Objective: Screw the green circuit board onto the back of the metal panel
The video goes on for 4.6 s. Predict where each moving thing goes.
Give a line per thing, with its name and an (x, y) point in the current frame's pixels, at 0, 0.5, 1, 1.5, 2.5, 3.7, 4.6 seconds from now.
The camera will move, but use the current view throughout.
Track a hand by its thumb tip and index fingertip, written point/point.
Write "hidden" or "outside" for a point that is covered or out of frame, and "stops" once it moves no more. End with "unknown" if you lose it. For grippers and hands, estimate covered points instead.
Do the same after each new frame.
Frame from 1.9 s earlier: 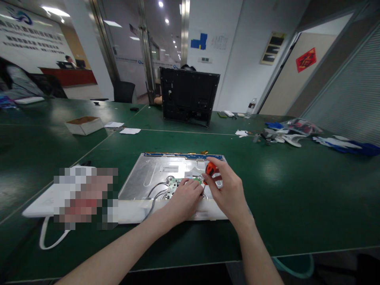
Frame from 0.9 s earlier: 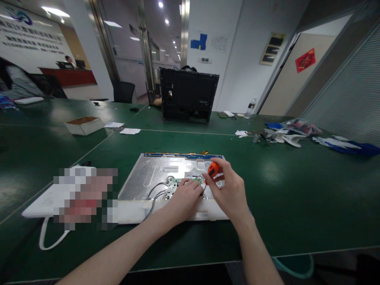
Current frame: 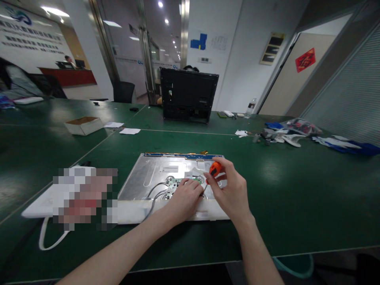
orange and black screwdriver: (214, 171) (215, 171) (219, 171) (229, 196) (225, 200) (251, 179) (258, 168)
silver metal display panel: (175, 184) (175, 184) (175, 184) (179, 185) (183, 186) (231, 182) (254, 178)
left hand: (201, 197)/(203, 195) (201, 199)/(203, 196) (207, 200)/(205, 190) (161, 177)/(159, 171) (157, 181)/(159, 173) (207, 188)/(206, 176) (229, 177)/(226, 174)
right hand: (209, 175)/(212, 161) (209, 175)/(213, 160) (214, 173)/(216, 158) (225, 195)/(222, 192) (219, 197)/(221, 196) (249, 179)/(247, 178) (252, 169)/(255, 172)

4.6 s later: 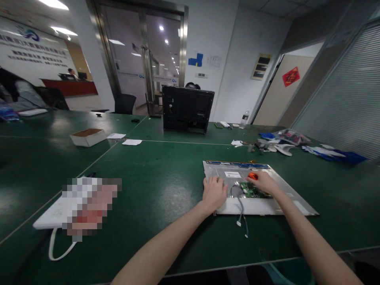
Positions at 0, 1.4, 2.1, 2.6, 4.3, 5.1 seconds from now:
orange and black screwdriver: (254, 177) (273, 194) (267, 188) (248, 196) (279, 191) (167, 238)
silver metal display panel: (249, 186) (264, 185) (269, 185) (273, 186) (301, 182) (221, 200)
left hand: (227, 186)/(224, 183) (227, 191)/(227, 181) (232, 192)/(229, 182) (232, 192)/(231, 183) (214, 218)/(217, 206) (194, 183)/(197, 176)
right hand: (248, 178)/(251, 180) (266, 196)/(266, 196) (260, 187)/(262, 188) (239, 193)/(248, 200) (270, 189)/(282, 200) (152, 249)/(169, 221)

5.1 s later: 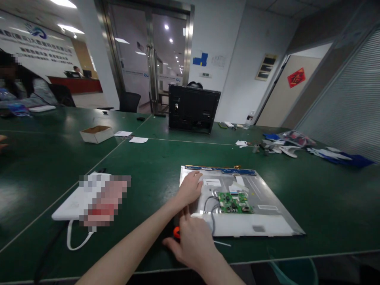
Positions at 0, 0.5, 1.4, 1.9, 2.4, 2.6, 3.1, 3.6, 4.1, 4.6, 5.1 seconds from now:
orange and black screwdriver: (178, 234) (142, 259) (219, 211) (222, 193) (217, 189) (207, 185) (176, 189) (197, 189) (200, 191) stops
silver metal display panel: (230, 199) (203, 207) (186, 211) stops
left hand: (202, 182)/(205, 175) (185, 181)/(188, 177) (171, 184)/(174, 178) (167, 184)/(167, 188) (168, 194)/(169, 197) (171, 189)/(172, 192) (170, 191)/(170, 192) (169, 211)/(171, 212) (170, 212)/(169, 214) (170, 208)/(170, 212) (168, 209)/(169, 212)
right hand: (165, 242)/(179, 217) (125, 276)/(143, 237) (213, 213)/(210, 212) (219, 196)/(217, 194) (215, 191)/(216, 194) (205, 187)/(204, 188) (176, 191)/(175, 189) (192, 190)/(190, 189) (194, 191)/(192, 191) stops

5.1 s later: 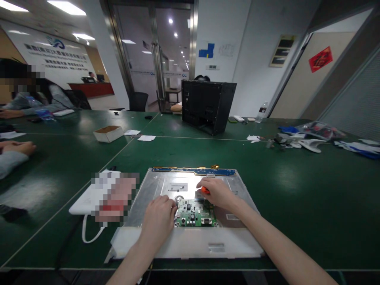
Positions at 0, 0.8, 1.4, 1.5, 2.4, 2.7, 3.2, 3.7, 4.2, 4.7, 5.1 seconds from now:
orange and black screwdriver: (205, 191) (206, 190) (222, 199) (222, 211) (218, 191) (221, 212) (226, 227) (224, 221) (263, 228) (244, 231) (241, 229)
green circuit board: (197, 213) (197, 213) (197, 213) (197, 213) (195, 191) (194, 204) (195, 212) (194, 212) (193, 210) (197, 206) (197, 206)
left hand: (173, 207)/(175, 210) (174, 186)/(175, 189) (179, 181)/(180, 182) (179, 181)/(179, 182) (178, 179)/(178, 181) (178, 179)/(178, 182) (180, 186)/(180, 187) (179, 219)/(188, 200) (179, 209)/(185, 194) (185, 183)/(184, 186) (185, 179)/(185, 185)
right hand: (202, 192)/(198, 190) (204, 192)/(198, 190) (219, 202)/(209, 192) (221, 211)/(208, 199) (211, 193)/(213, 198) (217, 210)/(208, 204) (224, 223)/(210, 210) (214, 224)/(208, 208) (242, 224)/(229, 216) (242, 207)/(237, 224) (241, 206)/(235, 224)

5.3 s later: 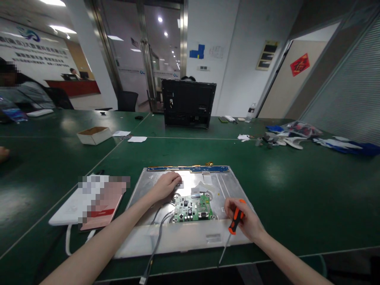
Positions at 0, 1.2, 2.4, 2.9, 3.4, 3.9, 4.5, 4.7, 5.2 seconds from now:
orange and black screwdriver: (235, 221) (199, 176) (202, 177) (201, 177) (201, 176) (200, 176) (204, 170) (203, 167) (199, 165)
left hand: (180, 178)/(181, 183) (176, 184)/(177, 184) (179, 197)/(180, 196) stops
right hand: (234, 199)/(230, 216) (200, 162)/(194, 174) (202, 162)/(196, 174) (203, 163)/(196, 174) (202, 162)/(196, 174) (201, 162)/(196, 174) (207, 157)/(204, 167) (205, 159)/(203, 165) (199, 162)/(199, 165)

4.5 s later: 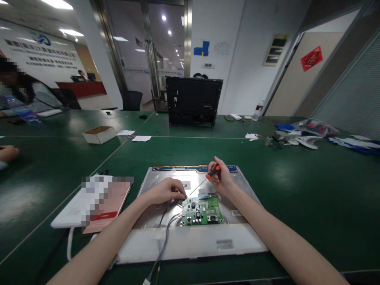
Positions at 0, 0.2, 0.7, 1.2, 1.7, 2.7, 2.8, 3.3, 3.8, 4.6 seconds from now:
orange and black screwdriver: (212, 173) (210, 168) (206, 167) (200, 163) (181, 173) stops
right hand: (215, 158)/(212, 169) (213, 160)/(211, 166) (206, 163)/(206, 167) (193, 167)/(195, 167) (177, 183)/(175, 171) (183, 181)/(179, 174) stops

